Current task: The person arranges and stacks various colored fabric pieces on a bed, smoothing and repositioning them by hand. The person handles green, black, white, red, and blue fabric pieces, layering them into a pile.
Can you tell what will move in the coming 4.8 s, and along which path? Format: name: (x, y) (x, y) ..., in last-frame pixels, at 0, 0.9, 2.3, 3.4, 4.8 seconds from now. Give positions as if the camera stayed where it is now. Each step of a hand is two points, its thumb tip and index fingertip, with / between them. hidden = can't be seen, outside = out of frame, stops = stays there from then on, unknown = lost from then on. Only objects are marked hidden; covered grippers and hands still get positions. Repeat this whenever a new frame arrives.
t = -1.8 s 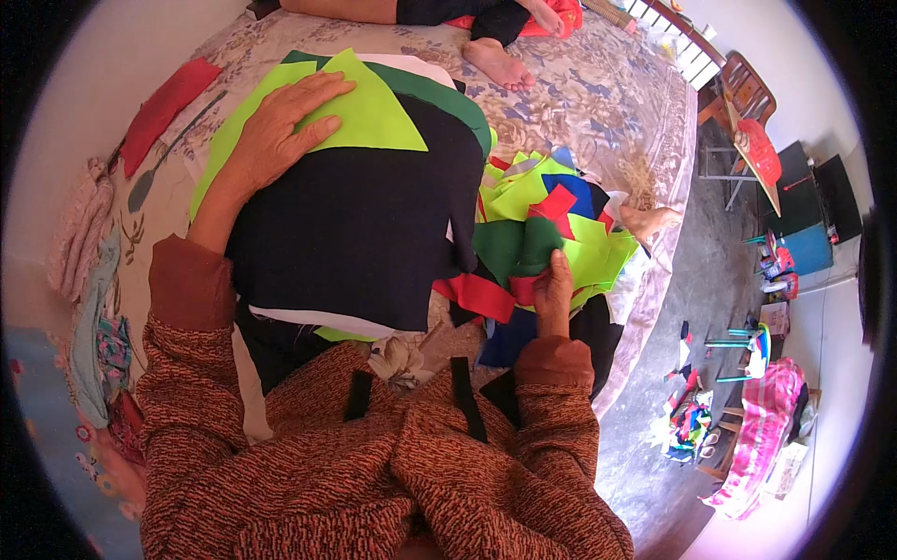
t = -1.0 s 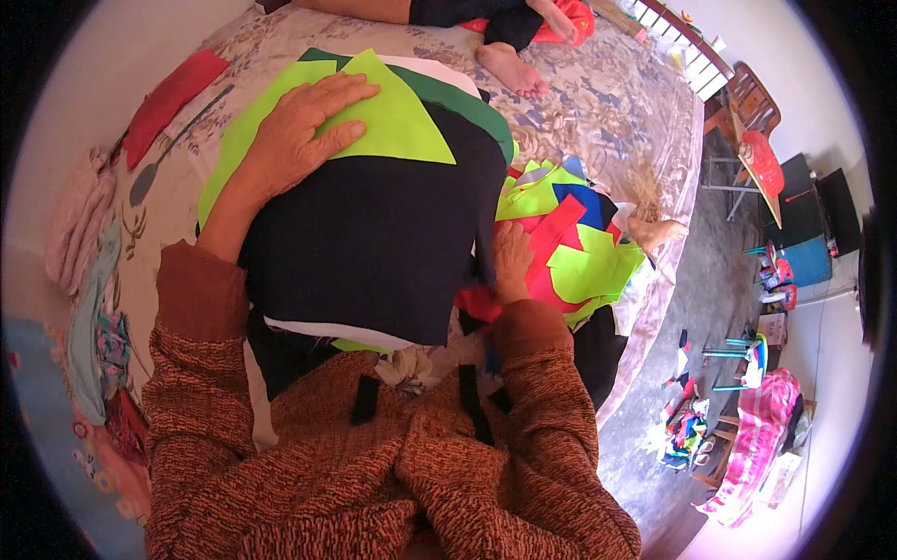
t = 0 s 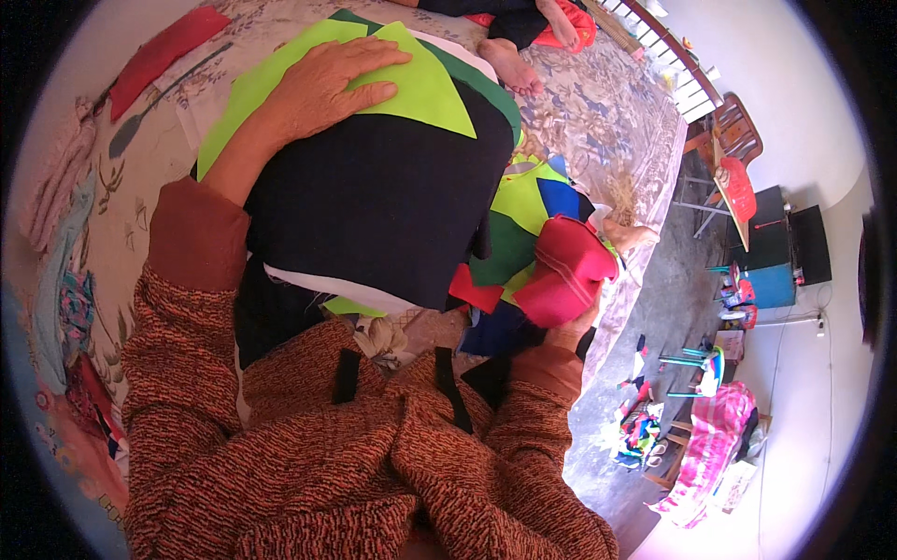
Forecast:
large red fabric piece: (566, 273) (336, 143) (349, 150) (357, 147) (364, 191)
left hand: (383, 90)/(399, 56) (281, 16)/outside (217, 144)/(243, 102) (375, 22)/(385, 14) (398, 62)/(407, 45)
right hand: (602, 278)/(591, 252) (337, 274)/(333, 203) (328, 257)/(317, 190) (321, 262)/(306, 191) (510, 263)/(526, 242)

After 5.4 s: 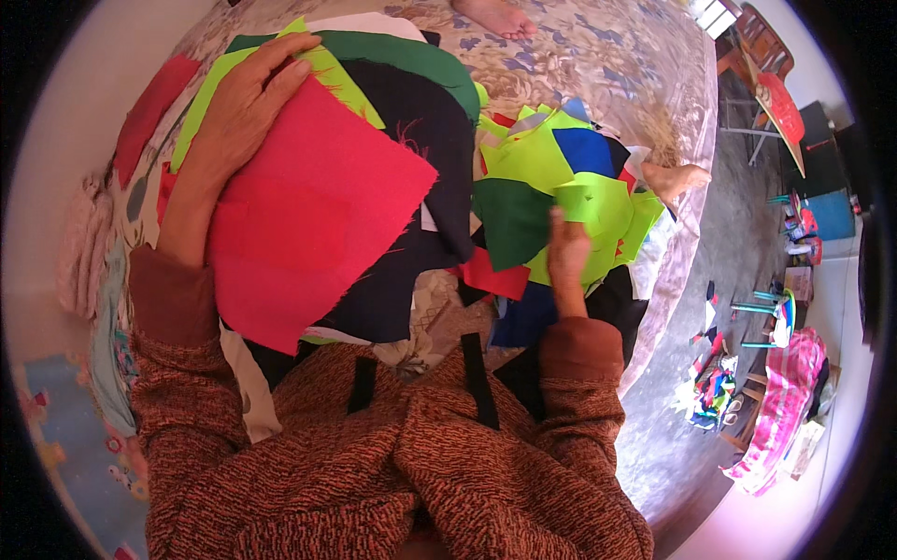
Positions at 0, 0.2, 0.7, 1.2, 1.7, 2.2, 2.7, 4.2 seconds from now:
dark green fabric piece: (513, 217) (513, 217) (513, 217) (543, 211) (613, 168) (205, 101) hidden (359, 140)
lime fabric piece with tab: (594, 207) (563, 216) (556, 216) (595, 212) (563, 187) (325, 72) (358, 75) (376, 83)
rounded lime fabric piece: hidden (569, 258) (569, 258) (569, 258) (569, 258) hidden hidden (582, 228)
left hand: (300, 65)/(310, 43) (290, 71)/(305, 46) (295, 71)/(306, 46) (299, 70)/(309, 46) (312, 70)/(316, 46) (216, 37)/(245, 11) (339, 90)/(361, 69) (294, 94)/(301, 90)
right hand: (551, 211)/(558, 208) (507, 236)/(502, 207) (480, 245)/(504, 204) (561, 209)/(547, 200) (656, 191)/(644, 162) (320, 201)/(302, 115) (345, 224)/(327, 125) (620, 213)/(615, 206)

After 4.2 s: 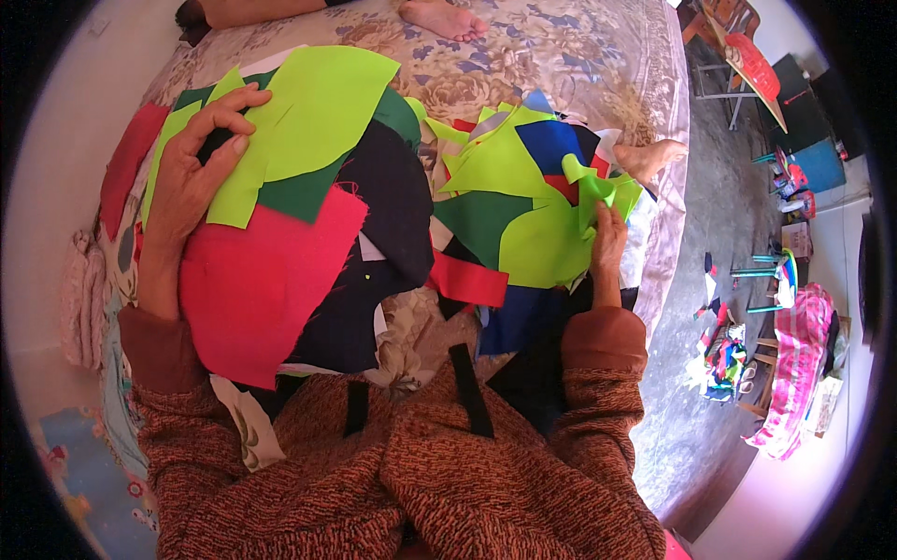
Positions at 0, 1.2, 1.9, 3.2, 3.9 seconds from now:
lime fabric piece with tab: (311, 115) (311, 115) (311, 115) (366, 143) (503, 164)
rounded lime fabric piece: (561, 224) (573, 223) (647, 117) (239, 124) (222, 142)
left hand: (239, 140)/(245, 135) (251, 134)/(254, 127) (276, 136)/(278, 120) (245, 123)/(245, 87) (233, 128)/(241, 91)
right hand: (599, 203)/(593, 196) (583, 219)/(576, 212) (703, 119)/(671, 86) (411, 256)/(398, 205) (479, 203)/(491, 184)

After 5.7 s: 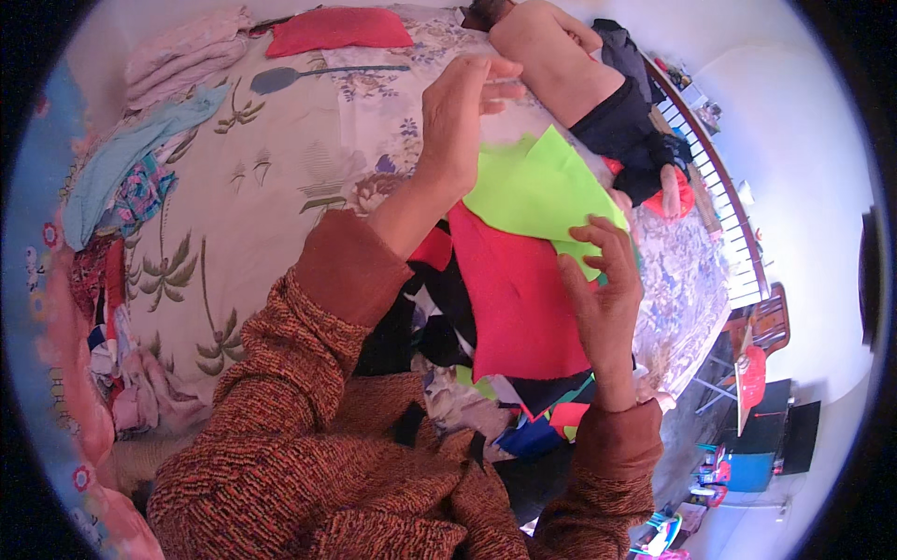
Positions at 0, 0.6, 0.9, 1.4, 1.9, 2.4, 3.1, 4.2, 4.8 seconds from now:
lime fabric piece with tab: (591, 342) (591, 342) (591, 342) (591, 342) (591, 342) (591, 342) (591, 342) (569, 344) (606, 381)
red fabric strip: (432, 249) (432, 249) (405, 219) (439, 246) (487, 265) (480, 258) (462, 207) stops
dark green fabric piece: (588, 380) (588, 380) (588, 380) (588, 380) (588, 380) (588, 380) (588, 380) (588, 380) (602, 392)
left hand: (478, 59)/(505, 66) (389, 162)/(392, 159) (404, 241)/(412, 232) (438, 233)/(458, 230) (510, 303)/(533, 301) (474, 413)/(473, 413) (539, 265)/(553, 223) stops
right hand: (569, 259)/(582, 229) (513, 293)/(525, 260) (516, 297)/(525, 265) (539, 306)/(553, 275) (533, 380)/(564, 322) (480, 368)/(490, 326) (594, 383)/(602, 377) (567, 380)/(574, 379) (611, 398)/(613, 387)

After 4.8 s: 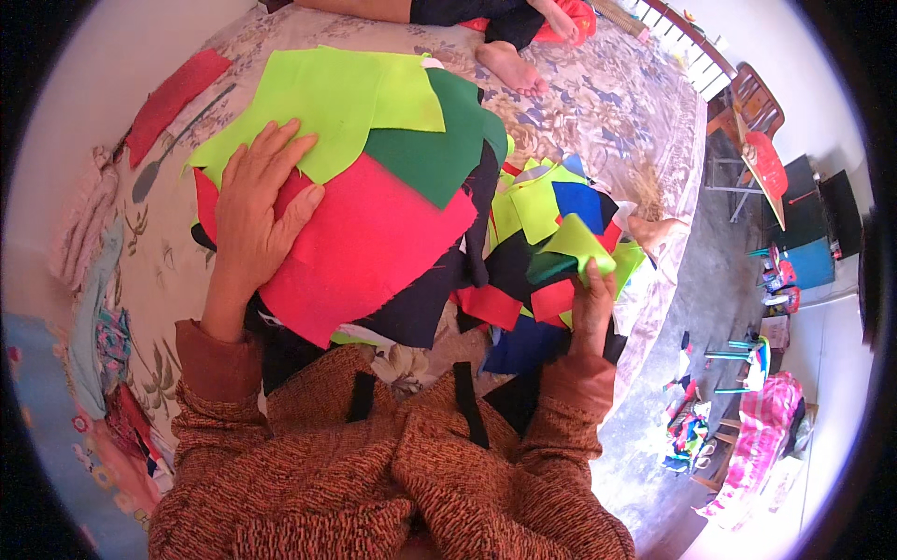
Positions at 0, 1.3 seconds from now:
lime fabric piece with tab: (577, 244) (518, 316)
dark green fabric piece: (551, 266) (419, 391)
left hand: (317, 188)/(309, 137) (461, 380)/(487, 327)
right hand: (592, 261)/(591, 246) (550, 370)/(554, 328)

